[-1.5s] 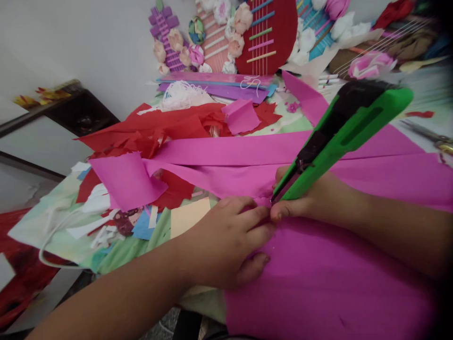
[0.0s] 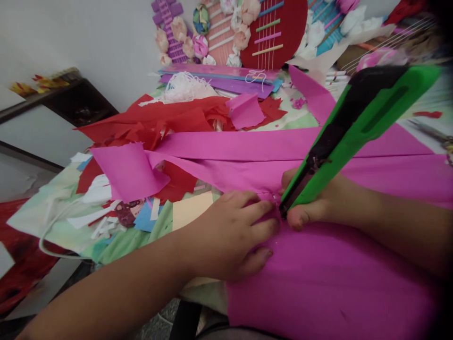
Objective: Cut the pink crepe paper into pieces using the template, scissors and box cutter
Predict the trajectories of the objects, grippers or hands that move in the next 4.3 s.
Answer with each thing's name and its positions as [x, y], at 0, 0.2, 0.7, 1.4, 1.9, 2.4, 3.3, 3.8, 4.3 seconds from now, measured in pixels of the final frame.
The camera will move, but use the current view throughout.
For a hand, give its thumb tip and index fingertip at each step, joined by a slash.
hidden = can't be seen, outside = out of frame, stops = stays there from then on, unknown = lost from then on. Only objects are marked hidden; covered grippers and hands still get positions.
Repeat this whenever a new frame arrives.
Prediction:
green and black box cutter: [355, 128] [353, 135] [361, 127] [359, 141] [369, 132] [424, 166] [401, 165] [392, 174] [383, 174]
left hand: [273, 253]/[274, 230] [271, 252]/[275, 230] [272, 251]/[276, 228] [270, 251]/[275, 229] [270, 251]/[275, 228] [272, 257]/[281, 222] [275, 267]/[285, 234] [272, 269]/[284, 240] [273, 267]/[282, 241]
right hand: [282, 227]/[300, 205] [279, 228]/[300, 208] [279, 218]/[297, 200] [283, 241]/[298, 213] [280, 224]/[295, 203] [299, 174]/[288, 161] [296, 189]/[297, 196] [299, 186]/[294, 182] [283, 219]/[308, 217]

